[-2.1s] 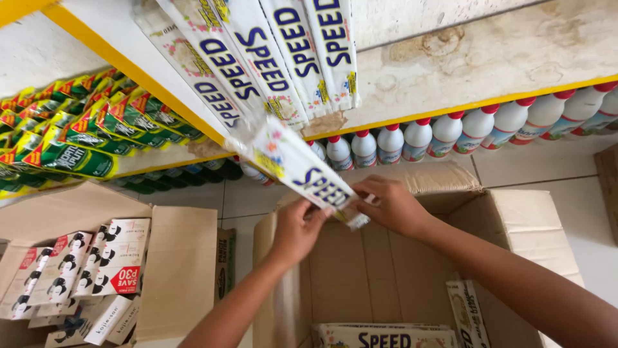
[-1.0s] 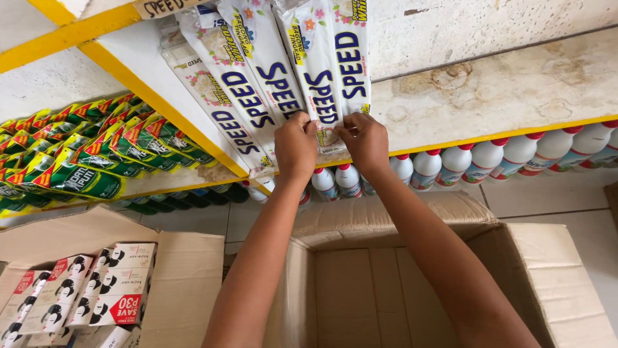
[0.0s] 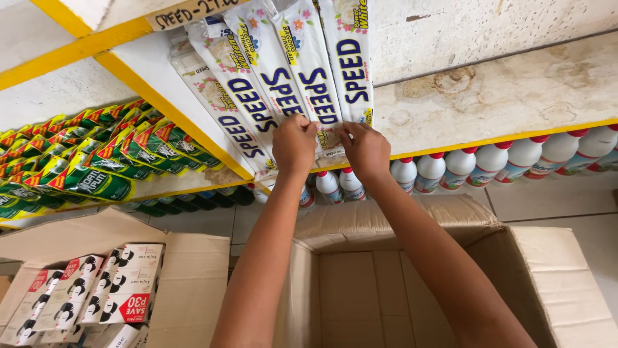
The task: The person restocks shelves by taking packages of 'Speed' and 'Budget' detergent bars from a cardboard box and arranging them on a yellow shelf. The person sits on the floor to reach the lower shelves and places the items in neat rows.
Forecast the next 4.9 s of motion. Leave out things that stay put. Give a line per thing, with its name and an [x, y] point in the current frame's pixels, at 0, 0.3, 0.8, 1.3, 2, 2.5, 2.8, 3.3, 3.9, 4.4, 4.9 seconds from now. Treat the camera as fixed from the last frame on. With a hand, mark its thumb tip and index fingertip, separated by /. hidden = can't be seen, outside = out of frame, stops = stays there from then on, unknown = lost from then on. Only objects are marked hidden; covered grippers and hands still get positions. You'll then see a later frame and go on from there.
white Speed detergent bar: [313, 83] [308, 87] [282, 23] stops
white Speed detergent bar: outside outside outside outside outside [385, 340] [385, 327] [370, 244] [343, 94] [334, 72] [340, 65]
left hand: [318, 122]/[313, 131] [320, 142]/[314, 154] outside outside outside outside [368, 332]/[364, 320] [361, 271]/[360, 262] [343, 126]/[343, 120] [338, 80]/[321, 23] [336, 92]/[325, 23]
right hand: [340, 131]/[344, 125] [343, 139]/[348, 128] [379, 301]/[378, 300] outside outside [399, 330]/[387, 329] [395, 324]/[382, 322] [378, 266]/[384, 232] [364, 142]/[365, 136] [352, 112]/[353, 105] [352, 120]/[367, 105]

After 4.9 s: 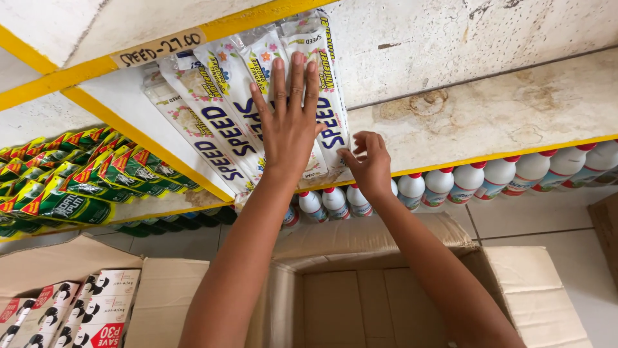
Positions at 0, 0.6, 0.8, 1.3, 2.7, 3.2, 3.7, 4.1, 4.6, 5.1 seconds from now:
white Speed detergent bar: [326, 104] [327, 103] [325, 102] [327, 109] [307, 154] [307, 154] [307, 154] [307, 154] hidden hidden
white Speed detergent bar: hidden hidden hidden hidden outside outside [351, 345] [331, 228] [331, 114] [330, 114]
left hand: [323, 125]/[311, 62] [312, 99]/[316, 63] [311, 99]/[313, 62] [322, 122]/[311, 56] outside unknown
right hand: [340, 151]/[356, 137] [340, 160]/[350, 131] [339, 161]/[351, 131] [342, 165]/[364, 135] outside outside [375, 346]/[365, 335] [363, 245]/[357, 231] [349, 145]/[352, 132] [348, 144]/[355, 136]

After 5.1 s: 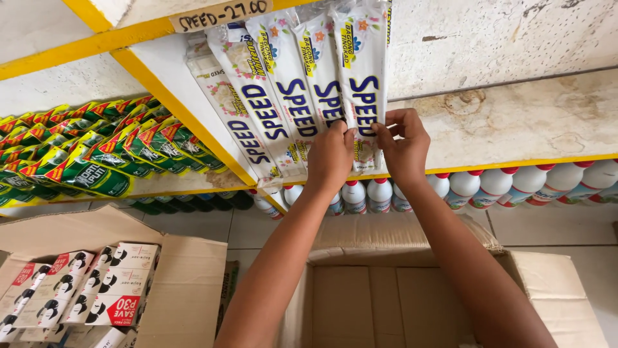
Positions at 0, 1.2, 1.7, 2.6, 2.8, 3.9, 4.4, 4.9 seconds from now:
white Speed detergent bar: [363, 92] [365, 88] [369, 78] [367, 82] [403, 130] stops
large plain open cardboard box: [410, 295] [410, 295] [410, 295] [410, 295] [410, 295] [395, 322] outside outside
left hand: [354, 129]/[347, 136] [361, 127]/[350, 65] [368, 98]/[365, 10] [362, 100]/[360, 22] [349, 133]/[335, 87] [303, 309]/[275, 275] [384, 293]/[374, 250] outside/[457, 316]
right hand: [374, 126]/[383, 119] [375, 140]/[385, 137] [367, 151]/[381, 125] [368, 150]/[392, 124] [370, 155]/[391, 131] outside outside outside

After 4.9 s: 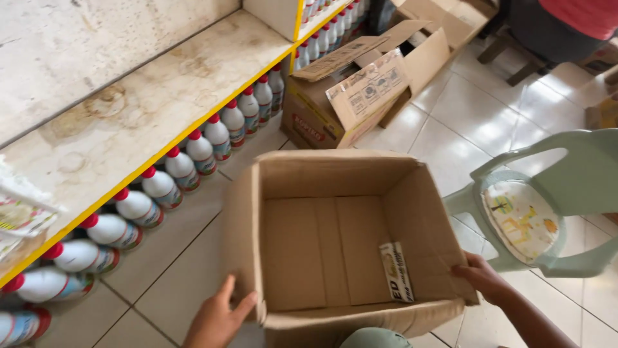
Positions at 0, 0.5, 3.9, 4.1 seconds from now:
large plain open cardboard box: [338, 244] [434, 257] hidden hidden
left hand: [252, 293]/[228, 272] [276, 323]/[273, 319] [297, 109]/[289, 112] [291, 112]/[291, 114]
right hand: [452, 271]/[444, 259] [574, 335]/[569, 319] unknown

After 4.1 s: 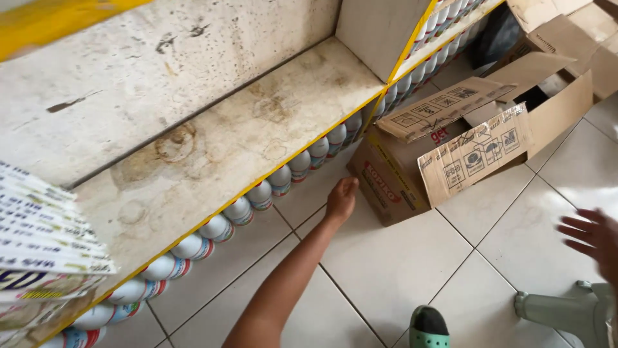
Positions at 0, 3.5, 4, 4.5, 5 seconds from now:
printed cardboard box of Budget bars: [454, 145] [302, 306] [293, 296] [287, 283] [295, 289]
left hand: [354, 181]/[354, 179] outside outside outside outside

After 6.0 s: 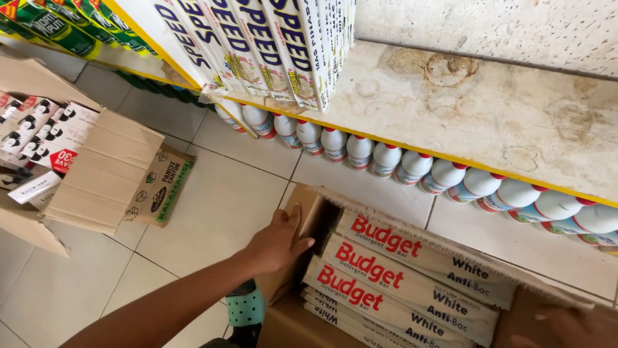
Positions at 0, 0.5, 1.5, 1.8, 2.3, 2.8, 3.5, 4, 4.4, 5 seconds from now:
printed cardboard box of Budget bars: [401, 280] [415, 274] [399, 275] [407, 274] [397, 261] [398, 255] [396, 266] stops
left hand: [312, 240]/[294, 204] [320, 203]/[307, 169] [348, 212]/[343, 194] [355, 209]/[345, 202] [352, 184]/[342, 177] [350, 170]/[341, 162] [338, 168]/[335, 156] [378, 232]/[383, 235] [396, 241]/[404, 239] [358, 208]/[360, 189]
right hand: [511, 336]/[531, 309] [550, 267]/[555, 270] [502, 273]/[512, 253] [499, 275]/[502, 259] [497, 238]/[506, 232] [491, 216]/[501, 211] [519, 231]/[527, 214] [503, 226]/[495, 217] [504, 234]/[503, 239] [492, 250]/[500, 235]

